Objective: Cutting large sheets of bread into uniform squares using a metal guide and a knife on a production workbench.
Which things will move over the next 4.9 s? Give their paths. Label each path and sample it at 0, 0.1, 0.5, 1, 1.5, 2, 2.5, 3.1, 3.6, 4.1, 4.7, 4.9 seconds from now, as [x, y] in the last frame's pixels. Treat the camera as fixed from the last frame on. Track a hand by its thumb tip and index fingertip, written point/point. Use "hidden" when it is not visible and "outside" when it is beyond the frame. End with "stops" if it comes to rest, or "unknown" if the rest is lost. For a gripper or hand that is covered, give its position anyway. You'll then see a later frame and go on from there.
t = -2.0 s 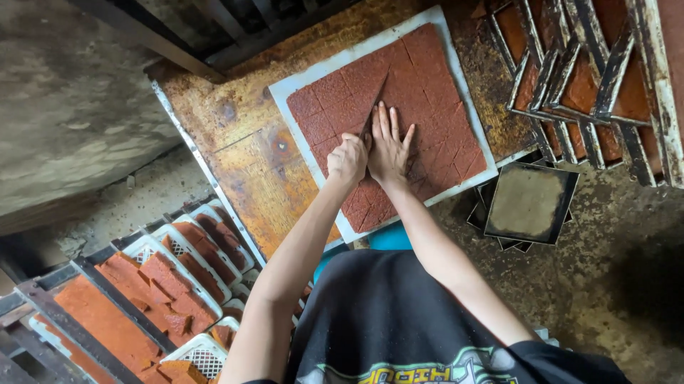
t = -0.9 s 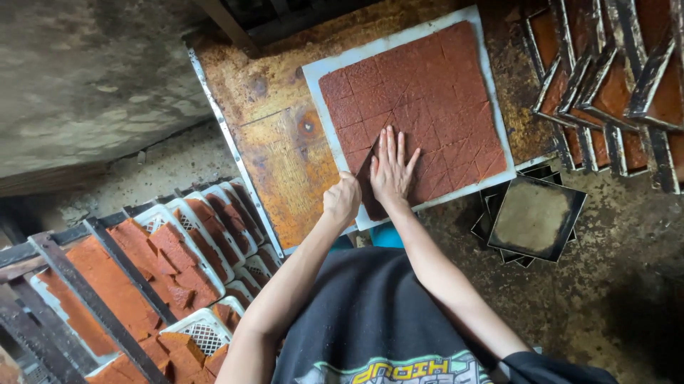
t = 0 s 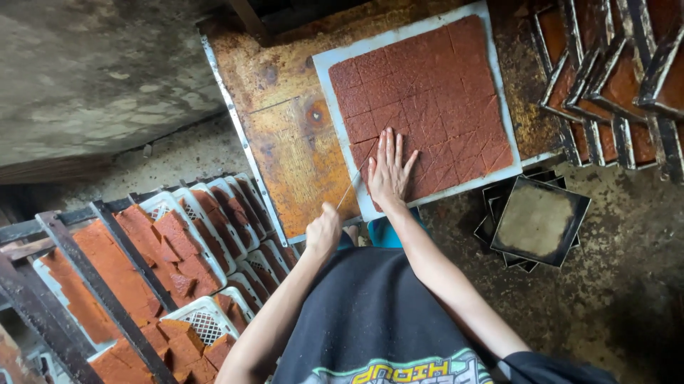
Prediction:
long-bladed knife: [348, 191] [340, 204] [324, 208] [389, 71] [407, 51] [408, 59] [403, 73] [401, 82] [380, 112] [359, 149] [336, 182] [344, 163]
left hand: [331, 217]/[328, 213] [319, 234]/[318, 232] [326, 226]/[315, 231] [382, 106]/[368, 108] [405, 75]/[389, 74] [396, 84]/[381, 75] [384, 105]/[372, 92] [382, 111]/[371, 101] [365, 136]/[354, 124] [347, 166]/[336, 155] [316, 211]/[310, 201] [330, 188]/[327, 184]
right hand: [371, 158]/[383, 132] [371, 158]/[381, 132] [344, 154]/[369, 120] [390, 111]/[410, 82] [413, 74]/[411, 46] [422, 79]/[417, 46] [410, 64]/[420, 39] [399, 89]/[414, 60] [390, 105]/[403, 77] [372, 130]/[384, 102] [365, 136]/[376, 109] [366, 135]/[376, 108]

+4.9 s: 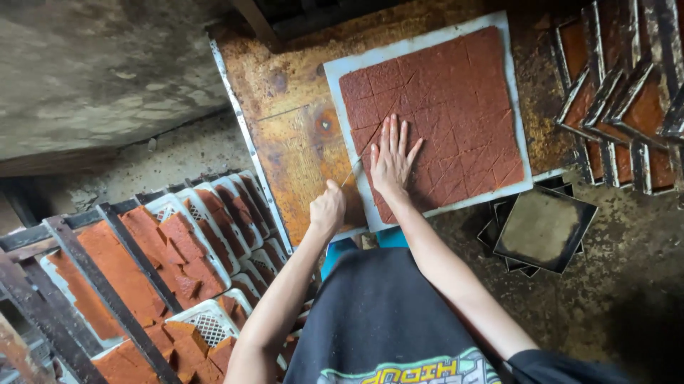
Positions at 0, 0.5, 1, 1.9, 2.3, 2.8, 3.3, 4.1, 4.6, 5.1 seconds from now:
long-bladed knife: [351, 171] [326, 161] [387, 73] [378, 99] [369, 108] [343, 147] [324, 175] [341, 100] [350, 87] [319, 137]
left hand: [335, 195]/[332, 191] [328, 191]/[317, 198] [378, 98]/[369, 96] [358, 128]/[347, 113] [351, 138]/[344, 139] [331, 175]/[322, 174] [304, 211]/[298, 201] [335, 130]/[325, 133] [348, 103]/[335, 112] [313, 164]/[299, 172]
right hand: [374, 145]/[386, 118] [349, 137]/[369, 95] [383, 103]/[389, 71] [384, 102]/[394, 71] [367, 122]/[379, 90] [363, 122]/[376, 89] [364, 123]/[378, 91] [345, 114]/[361, 79] [353, 114]/[357, 82] [343, 111]/[356, 78]

